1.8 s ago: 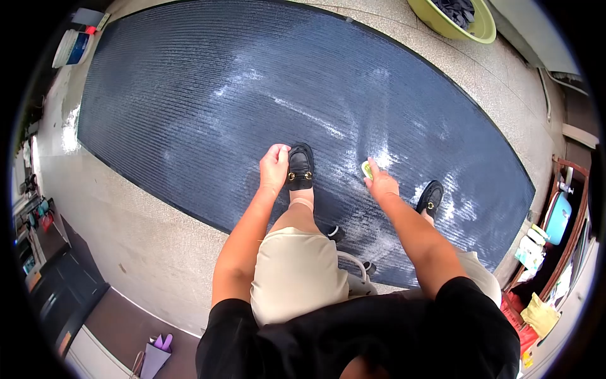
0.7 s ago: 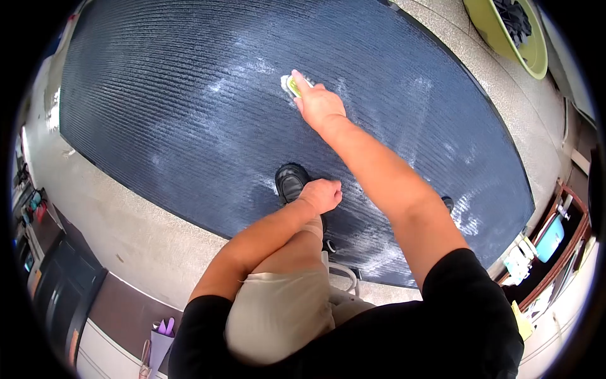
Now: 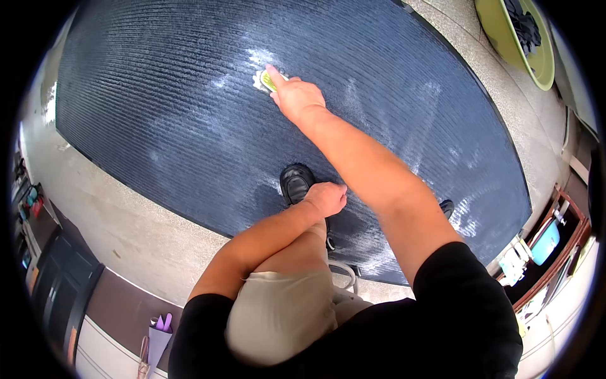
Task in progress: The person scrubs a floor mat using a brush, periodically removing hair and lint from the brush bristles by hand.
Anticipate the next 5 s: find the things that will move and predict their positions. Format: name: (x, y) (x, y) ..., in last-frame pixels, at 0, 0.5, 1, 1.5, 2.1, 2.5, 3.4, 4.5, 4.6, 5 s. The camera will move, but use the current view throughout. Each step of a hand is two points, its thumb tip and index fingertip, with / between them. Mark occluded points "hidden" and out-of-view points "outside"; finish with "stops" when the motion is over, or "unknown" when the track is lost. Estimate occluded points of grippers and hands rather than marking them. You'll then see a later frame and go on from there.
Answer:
green and white scrub brush: (269, 81) (351, 109) (382, 112) (350, 65) (339, 69) (291, 45) (345, 44) (331, 6) (313, 0) (385, 39)
left hand: (343, 196)/(339, 194) (345, 197)/(340, 195) (345, 196)/(339, 196) (344, 196)/(340, 195) (344, 195)/(340, 194) (344, 196)/(340, 195) (345, 194)/(340, 194) (264, 92)/(258, 79) (267, 97)/(262, 81) (264, 100)/(262, 81)
right hand: (276, 95)/(273, 69) (353, 125)/(354, 97) (377, 125)/(378, 100) (356, 81)/(353, 57) (350, 87)/(340, 64) (299, 59)/(290, 38) (354, 60)/(350, 38) (336, 20)/outside (321, 16)/outside (387, 54)/(390, 32)

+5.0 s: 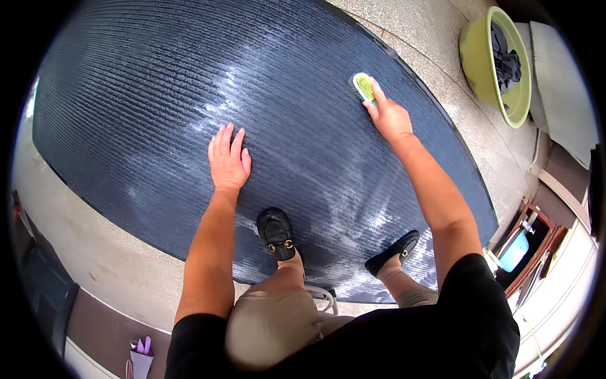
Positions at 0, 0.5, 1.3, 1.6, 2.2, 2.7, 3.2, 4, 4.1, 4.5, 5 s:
green and white scrub brush: (365, 88) (388, 90) (345, 27) (402, 71) (430, 92) (412, 83) (371, 57) (385, 80) (362, 54) (374, 101) (354, 74)
right hand: (366, 104)/(371, 81) (384, 102)/(390, 78) (349, 43)/(353, 23) (395, 79)/(401, 60) (425, 99)/(434, 82) (409, 94)/(419, 78) (375, 71)/(382, 52) (387, 96)/(393, 76) (364, 68)/(370, 49) (373, 115)/(379, 91) (357, 89)/(362, 67)

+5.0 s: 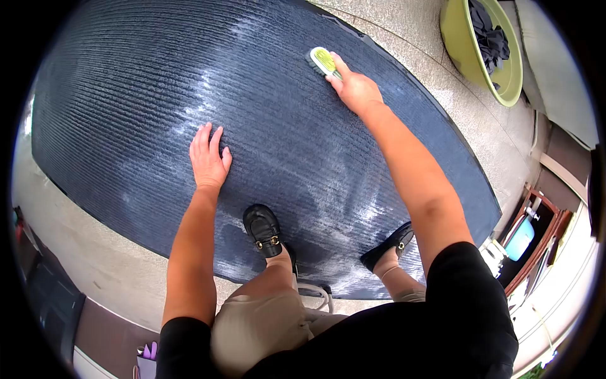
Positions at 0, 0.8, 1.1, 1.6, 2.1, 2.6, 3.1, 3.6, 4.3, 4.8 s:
green and white scrub brush: (325, 63) (369, 73) (351, 52) (350, 119) (321, 105) (364, 168) (369, 246) (369, 272) (357, 245) (333, 191)
left hand: (225, 148)/(220, 128) (226, 148)/(221, 127) (226, 146)/(221, 125) (226, 148)/(222, 126) (225, 146)/(220, 124) (228, 155)/(224, 133) (245, 243)/(242, 222) outside (271, 266)/(273, 230) (311, 160)/(315, 153)
right hand: (329, 78)/(333, 55) (370, 88)/(377, 68) (356, 68)/(361, 48) (352, 139)/(362, 115) (323, 125)/(333, 101) (358, 177)/(371, 157) (358, 250)/(378, 239) (360, 278)/(383, 267) (347, 253)/(368, 242) (326, 198)/(343, 181)

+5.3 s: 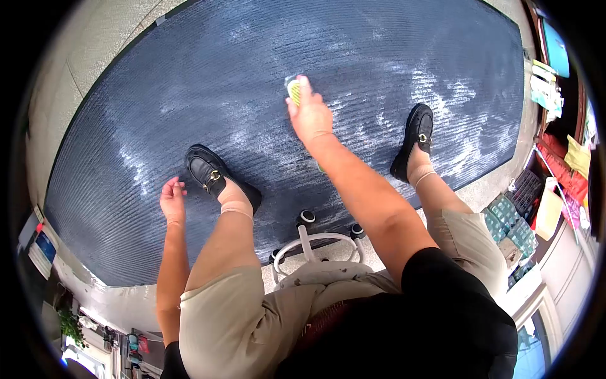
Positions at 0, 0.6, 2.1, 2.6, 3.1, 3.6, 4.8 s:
green and white scrub brush: (294, 93) (237, 106) (400, 92) (398, 106) (387, 97) (377, 79) (403, 62)
left hand: (176, 180)/(177, 174) (205, 207)/(208, 203) (205, 215)/(181, 214) (204, 215)/(181, 214) (204, 212)/(180, 213) (210, 216)/(185, 213) (208, 206)/(181, 214)
right hand: (317, 90)/(334, 72) (253, 104)/(263, 78) (389, 91)/(406, 79) (390, 109)/(407, 95) (380, 101)/(395, 84) (370, 84)/(384, 64) (395, 60)/(416, 54)

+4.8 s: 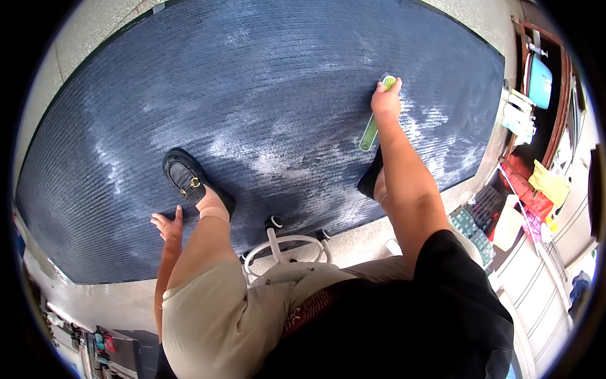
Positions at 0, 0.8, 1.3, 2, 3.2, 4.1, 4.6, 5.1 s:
green and white scrub brush: (387, 86) (251, 71) (312, 47) (184, 57) (146, 24) outside (233, 18) (275, 33)
left hand: (179, 206)/(151, 214) (154, 163)/(124, 172) (154, 152)/(123, 149) (163, 149)/(121, 148) (163, 153)/(121, 147) (162, 154)/(120, 147) (160, 159)/(120, 148) (159, 162)/(122, 146)
right hand: (380, 83)/(400, 79) (242, 81)/(263, 56) (301, 52)/(329, 39) (183, 71)/(193, 41) (146, 36)/(155, 12) outside (237, 31)/(235, 6) (278, 45)/(282, 18)

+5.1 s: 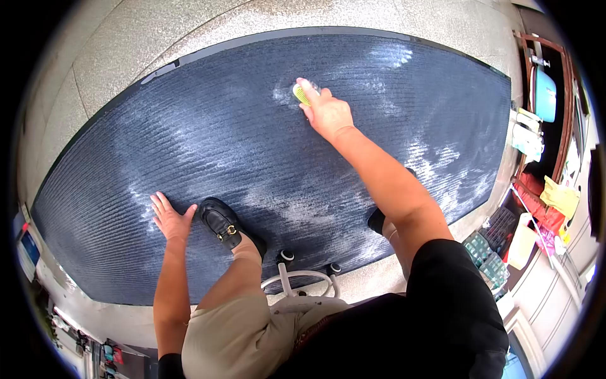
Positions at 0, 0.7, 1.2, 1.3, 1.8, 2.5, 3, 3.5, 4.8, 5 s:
green and white scrub brush: (301, 95) (362, 81) (290, 135) (369, 101) (260, 96) (367, 153) (334, 196) (348, 171) (417, 124) (346, 135)
left hand: (194, 208)/(157, 191) (185, 251)/(172, 245) (204, 258)/(190, 251) (205, 263)/(191, 257) (206, 259)/(192, 252) (195, 246)/(181, 238) (211, 228)/(196, 219) (202, 228)/(186, 219) (208, 219)/(196, 203) (210, 218)/(197, 202)
right hand: (305, 107)/(307, 79) (357, 85)/(369, 68) (298, 139)/(300, 114) (362, 105)/(379, 90) (262, 107)/(262, 82) (363, 161)/(375, 142) (336, 204)/(336, 184) (347, 181)/(348, 161) (411, 124)/(426, 115) (339, 145)/(354, 124)

